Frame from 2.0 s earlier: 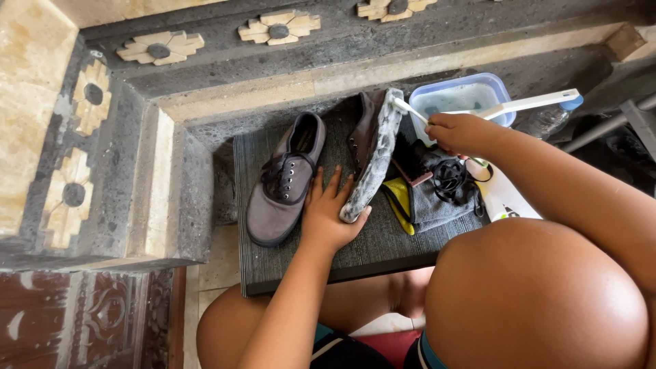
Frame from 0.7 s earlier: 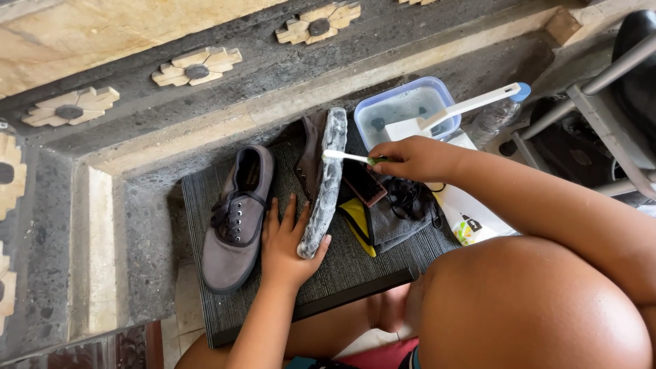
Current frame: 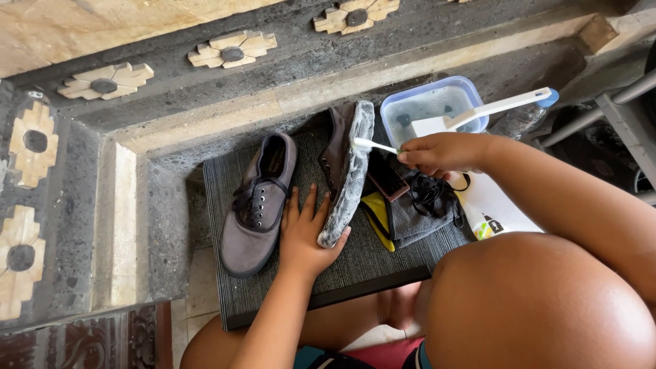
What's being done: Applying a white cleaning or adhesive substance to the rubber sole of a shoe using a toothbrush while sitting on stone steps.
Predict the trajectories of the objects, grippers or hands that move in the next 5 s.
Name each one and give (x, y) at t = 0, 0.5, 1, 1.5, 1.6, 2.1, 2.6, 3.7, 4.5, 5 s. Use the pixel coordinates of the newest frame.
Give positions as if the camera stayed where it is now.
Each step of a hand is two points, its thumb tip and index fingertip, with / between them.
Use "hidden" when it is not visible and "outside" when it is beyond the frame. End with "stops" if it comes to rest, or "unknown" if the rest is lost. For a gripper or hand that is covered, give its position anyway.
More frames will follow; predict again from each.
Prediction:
white and green toothbrush: (394, 151) (400, 132) (388, 142) (398, 155) (390, 143) (392, 138) (397, 138) (392, 128) (395, 125) (390, 121)
right hand: (404, 156)/(412, 171) (410, 137)/(414, 158) (394, 144)/(401, 156) (407, 163)/(424, 180) (397, 149)/(415, 169) (399, 152)/(414, 171) (409, 153)/(420, 168) (397, 135)/(406, 143) (393, 131)/(406, 136) (389, 130)/(406, 142)

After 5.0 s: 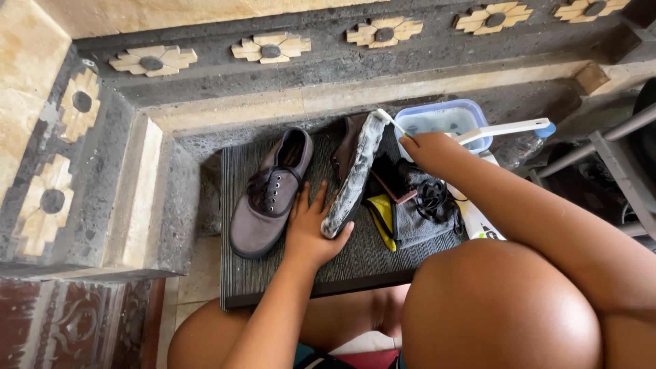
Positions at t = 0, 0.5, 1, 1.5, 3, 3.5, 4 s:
white and green toothbrush: (402, 131) (403, 125) (401, 163) (400, 151) (387, 165) (400, 154) (388, 173)
right hand: (401, 138)/(414, 153) (404, 131)/(413, 135) (401, 170)/(402, 185) (400, 152)/(414, 173) (391, 169)/(402, 186) (402, 157)/(416, 172) (389, 178)/(410, 194)

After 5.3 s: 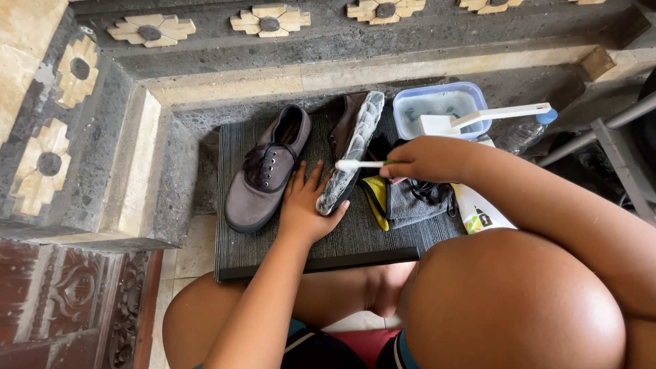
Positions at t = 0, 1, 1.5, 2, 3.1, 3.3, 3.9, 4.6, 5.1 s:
gray canvas shoe with foamy sole: (352, 149) (354, 148) (354, 148) (356, 149) (353, 165) (353, 165) (352, 161) (356, 155) (353, 155)
white and green toothbrush: (381, 164) (376, 165) (377, 170) (376, 161) (405, 146) (416, 140) (409, 164) (402, 141) (391, 145)
left hand: (347, 205)/(331, 173) (346, 205)/(332, 174) (346, 205)/(332, 174) (347, 205)/(333, 174) (359, 223)/(337, 191) (358, 223)/(336, 191) (351, 218)/(328, 177) (349, 218)/(333, 169) (353, 213)/(334, 173)
right hand: (383, 170)/(390, 175) (376, 166)/(395, 181) (377, 174)/(397, 183) (378, 166)/(394, 176) (408, 150)/(437, 159) (415, 146)/(447, 156) (413, 173)/(423, 178) (412, 148)/(411, 145) (394, 144)/(392, 147)

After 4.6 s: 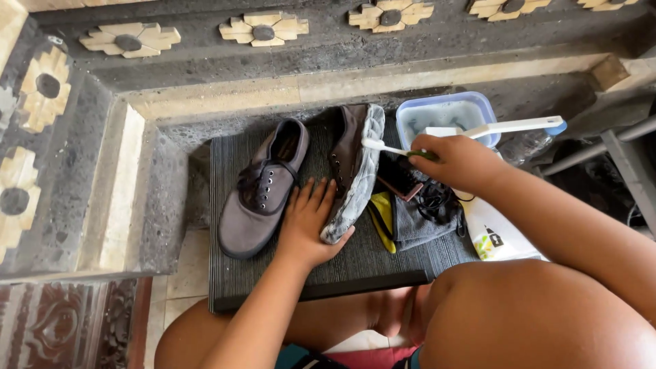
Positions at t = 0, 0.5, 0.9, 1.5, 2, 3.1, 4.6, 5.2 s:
white and green toothbrush: (406, 153) (394, 157) (408, 133) (411, 133) (406, 113) (411, 147) (381, 189) (372, 204)
right hand: (417, 162)/(415, 157) (397, 157)/(395, 159) (411, 146)/(410, 148) (417, 141)/(416, 148) (413, 122)/(421, 127) (418, 156)/(421, 150) (395, 195)/(396, 183) (387, 199)/(398, 191)

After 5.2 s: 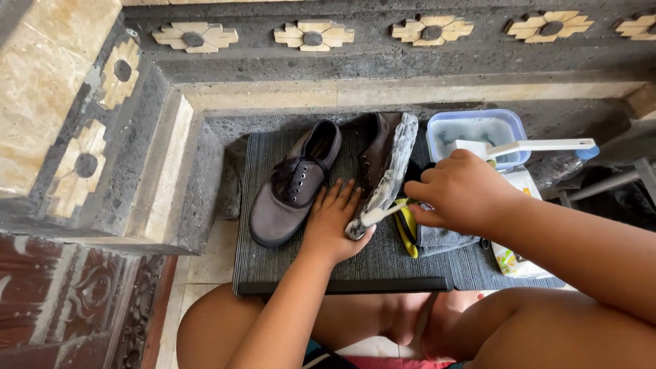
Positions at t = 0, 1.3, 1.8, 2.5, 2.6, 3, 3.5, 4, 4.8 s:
gray canvas shoe with foamy sole: (384, 171) (383, 166) (385, 168) (384, 164) (383, 164) (387, 153) (380, 153) stops
white and green toothbrush: (399, 206) (372, 204) (369, 216) (358, 217) (353, 213) (345, 224) (343, 225) (336, 226) (337, 225)
left hand: (372, 233)/(360, 191) (373, 230)/(359, 190) (373, 231)/(359, 190) (374, 227)/(360, 198) (375, 223)/(362, 202) (366, 226)/(355, 211) (366, 225)/(359, 208) (362, 221)/(357, 206) (363, 221)/(355, 208)
right hand: (414, 203)/(425, 196) (382, 202)/(399, 194) (378, 215)/(393, 206) (387, 215)/(388, 212) (385, 210)/(382, 206) (383, 209)/(372, 217) (382, 208)/(368, 224) (375, 213)/(358, 225) (374, 209)/(361, 220)

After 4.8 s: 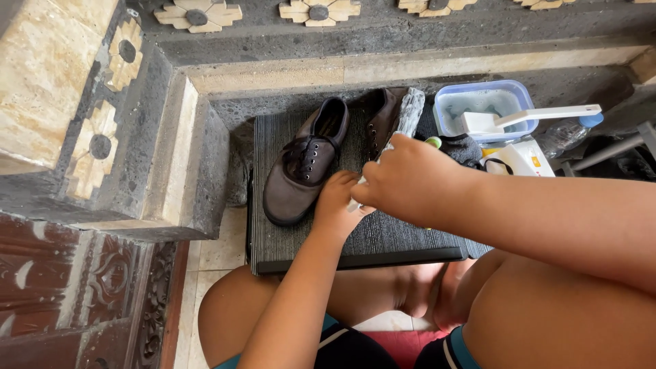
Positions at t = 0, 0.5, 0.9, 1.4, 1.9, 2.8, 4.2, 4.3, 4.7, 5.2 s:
gray canvas shoe with foamy sole: (392, 129) (389, 128) (388, 128) (386, 140) (411, 152) (402, 153) (434, 148) (435, 150) (399, 174) (385, 147)
white and green toothbrush: (357, 200) (353, 195) (350, 195) (367, 191) (480, 112) (468, 133) (611, 62) (616, 58) (526, 59) (521, 66)
left hand: (375, 200)/(366, 187) (377, 199)/(363, 184) (374, 202)/(364, 185) (378, 197)/(365, 186) (431, 206)/(399, 194) (412, 210)/(384, 170) (448, 208)/(412, 174) (446, 209)/(414, 176) (412, 226)/(382, 194) (394, 177)/(372, 170)
right hand: (393, 182)/(381, 194) (391, 177)/(379, 187) (390, 178)/(373, 185) (401, 174)/(397, 185) (520, 143)/(508, 138) (485, 147)/(470, 125) (645, 81)/(614, 64) (647, 81)/(623, 59) (549, 91)/(536, 71) (531, 105)/(532, 77)

